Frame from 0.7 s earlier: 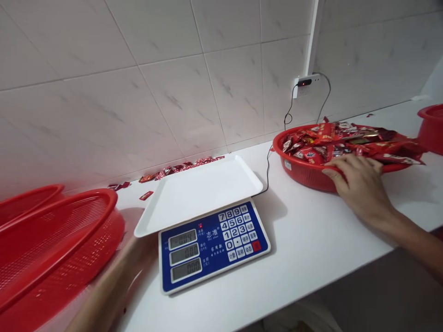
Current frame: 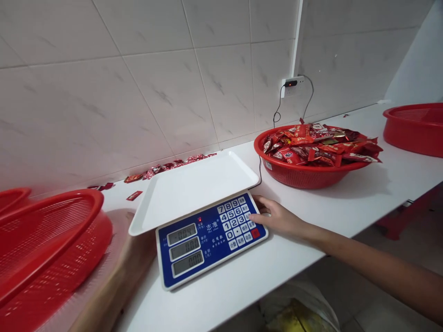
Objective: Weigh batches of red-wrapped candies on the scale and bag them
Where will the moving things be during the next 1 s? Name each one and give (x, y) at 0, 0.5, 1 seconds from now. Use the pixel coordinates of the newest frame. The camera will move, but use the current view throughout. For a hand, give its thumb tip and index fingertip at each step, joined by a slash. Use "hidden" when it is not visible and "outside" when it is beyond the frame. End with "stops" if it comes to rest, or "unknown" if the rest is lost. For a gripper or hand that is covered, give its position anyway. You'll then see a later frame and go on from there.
left hand: (168, 210)/(167, 196) (164, 207)/(169, 194) (140, 204)/(169, 198)
right hand: (246, 214)/(241, 199) (246, 220)/(243, 199) (248, 225)/(243, 201)

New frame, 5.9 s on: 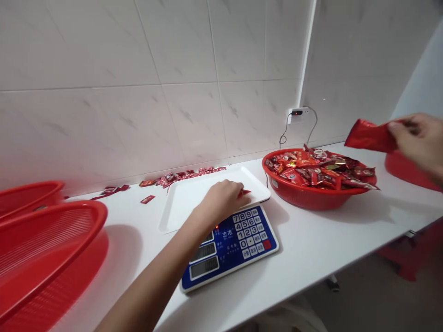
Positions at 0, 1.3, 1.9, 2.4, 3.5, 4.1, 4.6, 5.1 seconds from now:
plain red candy packet: (244, 193) (194, 201) stops
larger plain red candy packet: (370, 136) (216, 166) (216, 166) (220, 173) (221, 193) stops
left hand: (244, 194)/(240, 195) (214, 173)/(207, 169) (215, 174)/(208, 169) (216, 180)/(211, 180) (210, 164)/(211, 165) (198, 154)/(198, 156) (201, 155)/(199, 159) (203, 156)/(201, 159)
right hand: (388, 127)/(376, 129) (212, 162)/(217, 158) (210, 162)/(218, 159) (217, 170)/(219, 166) (218, 162)/(216, 154) (280, 163)/(271, 162) (311, 174)/(308, 167) (298, 164)/(301, 158)

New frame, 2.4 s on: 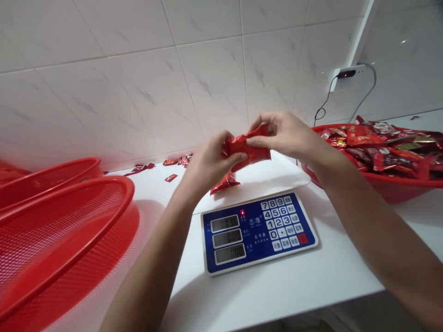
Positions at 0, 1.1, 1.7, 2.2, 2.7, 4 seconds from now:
larger plain red candy packet: (248, 149) (247, 175) stops
left hand: (243, 158)/(237, 157) (238, 136)/(239, 138) (224, 120)/(224, 124) (229, 121)/(226, 128) (231, 121)/(227, 128) (217, 116)/(219, 120)
right hand: (244, 145)/(247, 140) (247, 134)/(244, 124) (337, 136)/(320, 135) (375, 155)/(368, 145) (355, 140)/(356, 133) (338, 33)/(320, 25)

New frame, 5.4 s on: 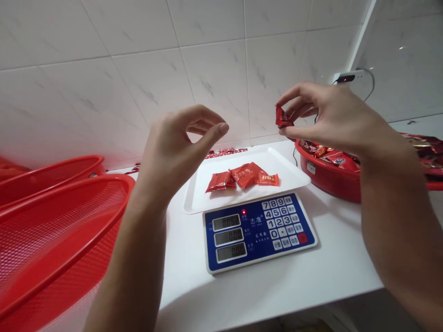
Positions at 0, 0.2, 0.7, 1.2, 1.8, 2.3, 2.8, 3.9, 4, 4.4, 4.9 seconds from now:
plain red candy packet: (221, 182) (221, 182) (221, 182) (251, 170) (241, 169) hidden hidden hidden hidden hidden hidden
larger plain red candy packet: (247, 175) (247, 175) (247, 175) (259, 173) (242, 167) hidden hidden hidden hidden hidden hidden
small orange-red candy: (268, 179) (268, 179) (268, 179) (270, 179) (254, 167) hidden hidden hidden hidden hidden hidden
small red and black candy: (283, 117) (282, 117) (286, 115) (291, 112) (272, 141) (266, 182) (263, 186) stops
gold-edged wrapped candy: hidden hidden hidden hidden hidden hidden hidden (257, 160) (248, 170) stops
small orange-red candy: hidden hidden hidden hidden hidden hidden hidden (239, 116) (235, 124) (255, 162) (262, 164)
maroon square candy packet: hidden hidden hidden hidden hidden hidden hidden (254, 133) (254, 145) (283, 159) (285, 155)
left hand: (227, 128)/(229, 130) (227, 128)/(229, 131) (258, 155)/(250, 139) (273, 179)/(261, 163) (255, 167)/(249, 177) unknown
right hand: (282, 134)/(275, 116) (281, 133)/(275, 117) (283, 131)/(275, 112) (291, 129)/(280, 114) (281, 151)/(265, 140) (272, 176)/(251, 163) (344, 164)/(339, 145) (239, 122)/(247, 121) (233, 132)/(240, 132) (255, 164)/(248, 155) (251, 148)/(251, 141)

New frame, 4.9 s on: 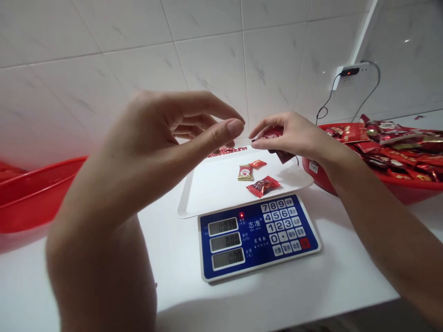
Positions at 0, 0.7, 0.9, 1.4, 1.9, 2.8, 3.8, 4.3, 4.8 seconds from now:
dark red patterned candy: (271, 135) (258, 176) stops
maroon square candy packet: (284, 154) (280, 154) (279, 153) (276, 154) (278, 154) (281, 169) stops
flat red printed candy packet: hidden hidden hidden hidden hidden hidden (338, 139) (233, 166) (223, 176)
left hand: (245, 126)/(239, 125) (231, 133)/(233, 131) (234, 134)/(237, 134) (246, 135)/(245, 139) (251, 136)/(248, 143) (253, 137)/(248, 143) (243, 135)/(243, 143) (246, 136)/(242, 144) (246, 140)/(244, 142)
right hand: (247, 146)/(248, 139) (251, 143)/(250, 137) (248, 143)/(250, 136) (250, 139)/(250, 137) (254, 140)/(249, 137) (256, 135)/(250, 131) (329, 145)/(331, 135) (241, 163)/(233, 155) (265, 126)/(257, 118)

